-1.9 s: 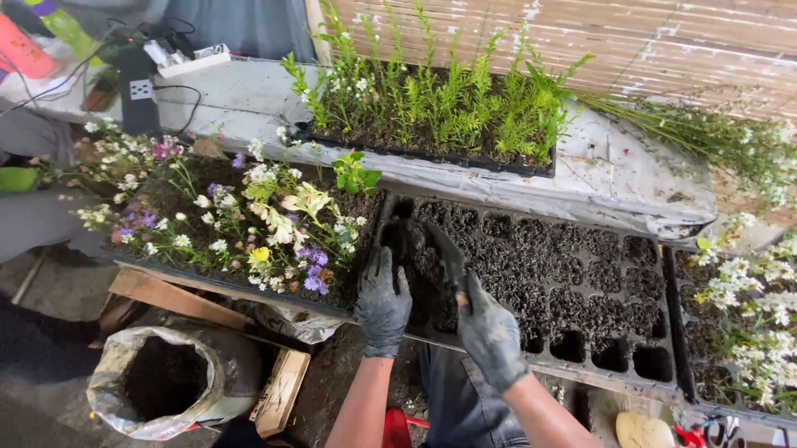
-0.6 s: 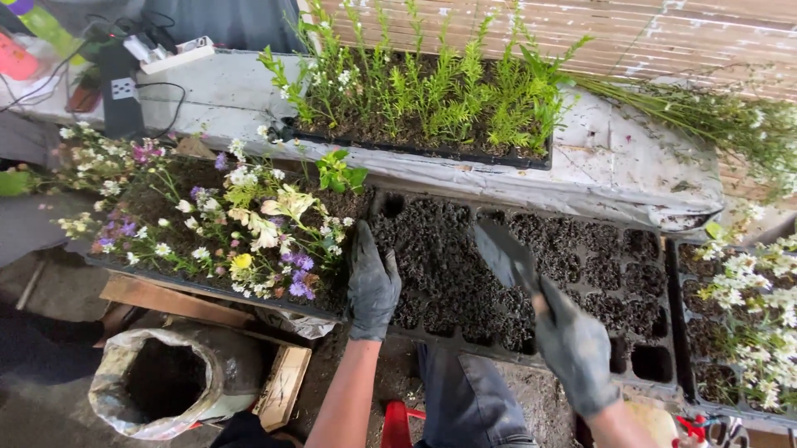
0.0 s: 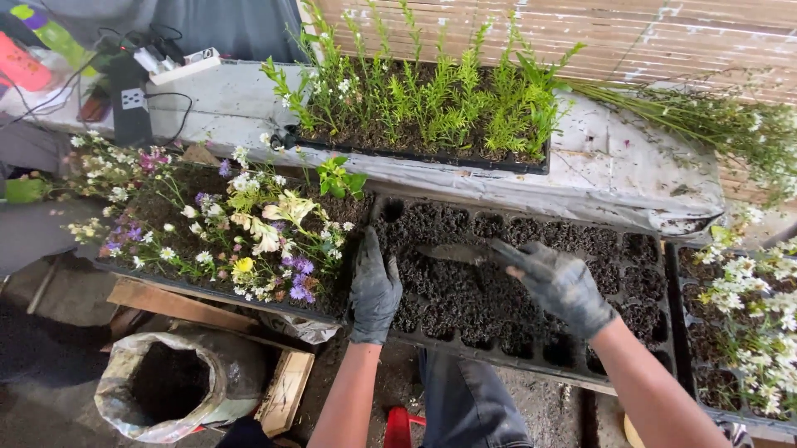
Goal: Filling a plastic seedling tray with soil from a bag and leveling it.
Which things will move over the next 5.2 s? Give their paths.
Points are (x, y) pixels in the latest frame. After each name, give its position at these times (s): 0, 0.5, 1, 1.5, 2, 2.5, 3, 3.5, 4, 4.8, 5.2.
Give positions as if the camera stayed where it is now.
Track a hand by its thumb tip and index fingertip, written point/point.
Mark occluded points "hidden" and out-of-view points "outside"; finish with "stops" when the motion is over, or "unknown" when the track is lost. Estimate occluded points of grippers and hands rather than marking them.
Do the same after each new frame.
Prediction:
metal hand trowel: (463, 255) (440, 223) (512, 268) (475, 287) (596, 334) (566, 351) (624, 349) (558, 318) (494, 279) (395, 223) (422, 226)
left hand: (395, 256)/(371, 227) (403, 255)/(384, 223) (430, 252)/(402, 227) (443, 253)/(436, 236) (570, 313)/(572, 279) (523, 333)/(524, 304) (564, 346)/(579, 318) (476, 313)/(468, 283) (452, 310)/(428, 273) (404, 260)/(379, 233) (408, 279)/(386, 250)
right hand: (513, 280)/(512, 253) (468, 253)/(465, 235) (528, 316)/(535, 291) (489, 328)/(497, 303) (619, 391)/(634, 366) (636, 408)/(631, 390) (664, 418)/(681, 388) (587, 379)/(602, 350) (518, 319)/(524, 291) (411, 248)/(412, 226) (452, 254)/(453, 229)

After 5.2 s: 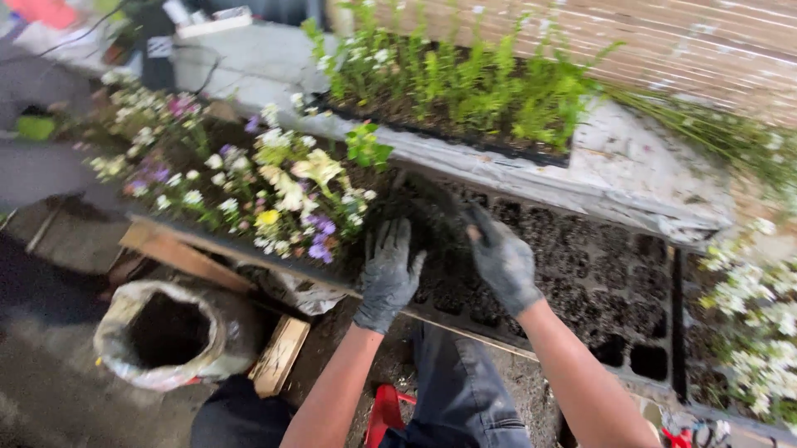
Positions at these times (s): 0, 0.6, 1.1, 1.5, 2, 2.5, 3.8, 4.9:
metal hand trowel: (445, 203) (288, 359) (189, 307) (185, 309) (200, 325) (206, 348) (171, 331) (407, 276)
left hand: (424, 254)/(406, 223) (257, 369)/(252, 359) (203, 376)/(196, 368) (196, 366)/(189, 357) (201, 364)/(195, 354) (201, 365)/(198, 354) (137, 354)/(122, 355) (358, 268)/(354, 241)
right hand: (471, 233)/(474, 209) (319, 364)/(328, 374) (203, 310)/(192, 298) (200, 300)/(192, 294) (210, 319)/(212, 319) (204, 348)/(220, 352) (177, 346)/(191, 345) (420, 303)/(425, 295)

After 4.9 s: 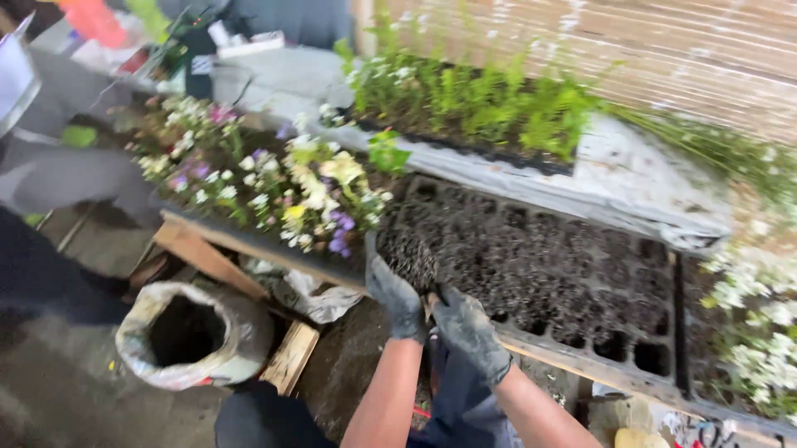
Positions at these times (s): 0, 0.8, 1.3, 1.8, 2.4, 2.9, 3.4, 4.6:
metal hand trowel: (417, 271) (478, 234) (458, 245) (453, 255) (432, 253) (449, 290) (425, 262) (477, 222)
left hand: (373, 258)/(370, 235) (420, 225)/(419, 208) (412, 250)/(410, 225) (410, 261)/(407, 236) (399, 276)/(397, 254) (410, 275)/(405, 248) (394, 280)/(383, 257) (433, 171)/(437, 167)
right hand: (428, 295)/(433, 290) (496, 270)/(508, 238) (491, 268)/(493, 234) (477, 295)/(486, 262) (462, 291)/(463, 257) (475, 330)/(475, 295) (450, 294)/(450, 263) (519, 235)/(513, 222)

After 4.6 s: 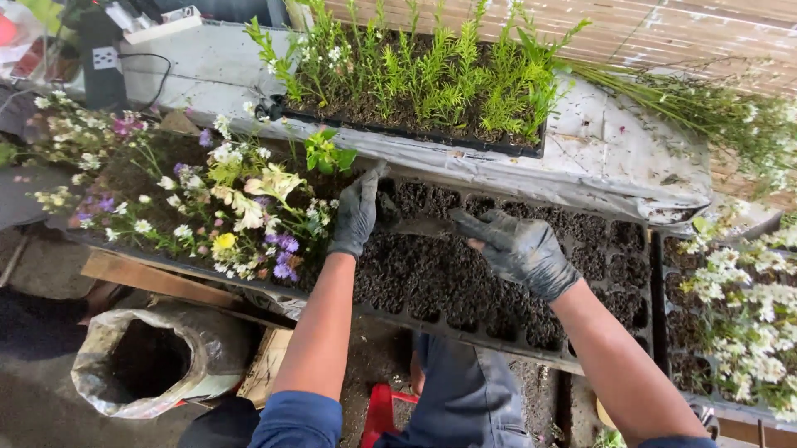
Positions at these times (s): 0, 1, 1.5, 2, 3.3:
metal hand trowel: (428, 228) (421, 197) (409, 180) (400, 180) (414, 238)
left hand: (378, 169)/(385, 161) (368, 150)/(373, 152) (360, 169)/(371, 152) (359, 171)/(355, 149) (372, 217)/(361, 204)
right hand: (476, 239)/(469, 224) (476, 202)/(474, 192) (450, 201)/(446, 189) (433, 206)/(427, 191) (479, 252)/(466, 246)

